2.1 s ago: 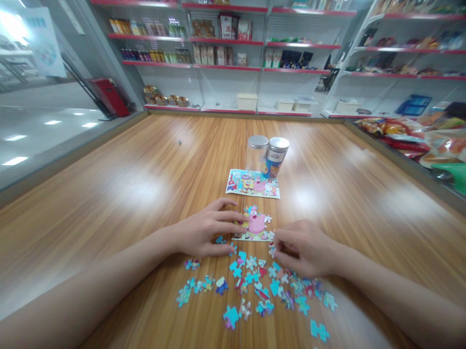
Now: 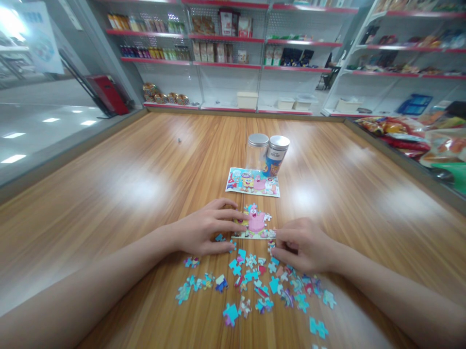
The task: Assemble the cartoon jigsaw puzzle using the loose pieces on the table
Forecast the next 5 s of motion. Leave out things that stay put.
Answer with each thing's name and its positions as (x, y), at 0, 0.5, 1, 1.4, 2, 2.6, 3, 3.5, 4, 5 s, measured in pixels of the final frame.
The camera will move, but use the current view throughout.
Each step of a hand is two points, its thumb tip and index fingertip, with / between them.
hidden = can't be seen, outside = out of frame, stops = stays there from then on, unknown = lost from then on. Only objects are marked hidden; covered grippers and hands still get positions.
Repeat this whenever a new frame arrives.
left hand: (232, 248)/(251, 231) (231, 246)/(250, 230) (228, 228)/(245, 227) (229, 228)/(246, 227) (228, 236)/(246, 224) (226, 241)/(249, 228) (226, 240)/(248, 228) (226, 240)/(248, 228) (228, 242)/(249, 229) (230, 242)/(249, 229)
right hand: (275, 253)/(289, 256) (275, 252)/(288, 256) (275, 251)/(289, 256) (275, 250)/(289, 255) (275, 249)/(290, 255) (276, 247)/(293, 249) (279, 274)/(293, 260) (277, 261)/(289, 257) (281, 275)/(276, 268) (273, 256)/(260, 248)

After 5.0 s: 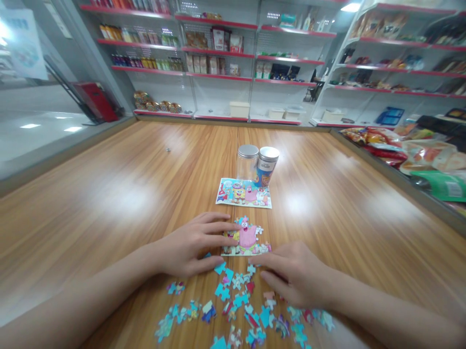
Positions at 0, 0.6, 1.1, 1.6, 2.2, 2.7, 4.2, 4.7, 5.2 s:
right hand: (266, 274)/(252, 266) (264, 271)/(255, 267) (265, 271)/(257, 267) (266, 274)/(254, 275) (266, 278)/(256, 281) (265, 284)/(255, 282) (261, 281)/(259, 280) (264, 275)/(261, 277) (267, 266)/(261, 267)

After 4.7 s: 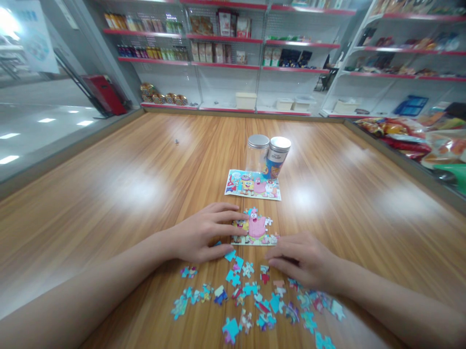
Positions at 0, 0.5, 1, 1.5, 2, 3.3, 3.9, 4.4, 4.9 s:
right hand: (273, 264)/(271, 266) (277, 256)/(271, 256) (270, 262)/(264, 255) (270, 259)/(264, 255) (271, 254)/(270, 258) (274, 254)/(266, 255) (274, 253)/(268, 256) (274, 254)/(268, 258) (277, 257)/(274, 254)

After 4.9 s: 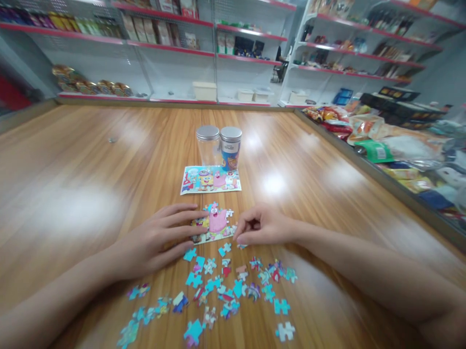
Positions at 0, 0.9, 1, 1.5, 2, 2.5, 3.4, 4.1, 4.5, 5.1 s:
right hand: (237, 246)/(237, 244) (247, 282)/(242, 261) (246, 282)/(242, 263) (248, 274)/(245, 263) (248, 267)/(244, 267) (256, 265)/(243, 263) (238, 224)/(256, 229) (241, 228)/(263, 229) (242, 229)/(264, 231) (241, 228)/(262, 233)

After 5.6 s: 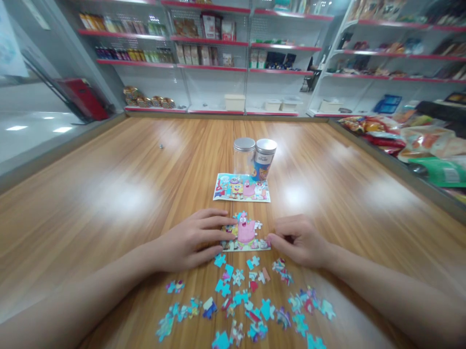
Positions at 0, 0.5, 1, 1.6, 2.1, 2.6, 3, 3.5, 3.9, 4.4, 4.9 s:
teal-green puzzle piece: (328, 310) (328, 310) (330, 313) (279, 262) stops
multicolored puzzle piece: hidden hidden hidden (260, 258) (260, 258) (260, 258) (260, 258) (260, 258) (260, 258) (260, 258) (266, 249)
left hand: (220, 248)/(239, 239) (216, 245)/(237, 237) (214, 246)/(234, 237) (214, 245)/(235, 236) (218, 246)/(237, 238) (220, 245)/(238, 237) (220, 244)/(238, 236) (221, 256)/(239, 247) (233, 254)/(240, 244) (227, 256)/(242, 255) (222, 261)/(245, 251)
right hand: (271, 238)/(293, 249) (269, 242)/(291, 251) (320, 317)/(332, 286) (276, 258)/(290, 254) (289, 280)/(279, 257) (284, 273)/(285, 258) (278, 255)/(280, 252) (271, 266)/(257, 258) (268, 266)/(259, 265) (266, 274)/(256, 258) (269, 270)/(278, 260)

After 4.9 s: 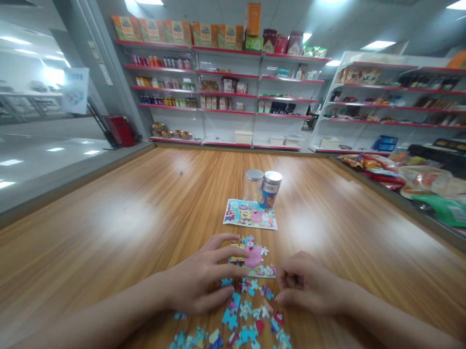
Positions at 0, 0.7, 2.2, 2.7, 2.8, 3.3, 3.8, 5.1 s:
multicolored puzzle piece: (274, 280) (280, 270) (285, 262) (282, 255) (281, 252) (279, 255) (277, 254) (275, 251)
left hand: (229, 289)/(253, 279) (228, 290)/(249, 277) (227, 294)/(250, 277) (228, 308)/(257, 278) (228, 310)/(258, 279) (225, 312)/(256, 283) (223, 314)/(254, 287) (223, 315)/(255, 286)
right hand: (277, 305)/(286, 295) (277, 261)/(287, 270) (294, 275)/(278, 260) (284, 259)/(282, 255) (282, 257)/(283, 254) (283, 256)/(279, 253) (284, 252)/(281, 253) (281, 252)/(276, 250)

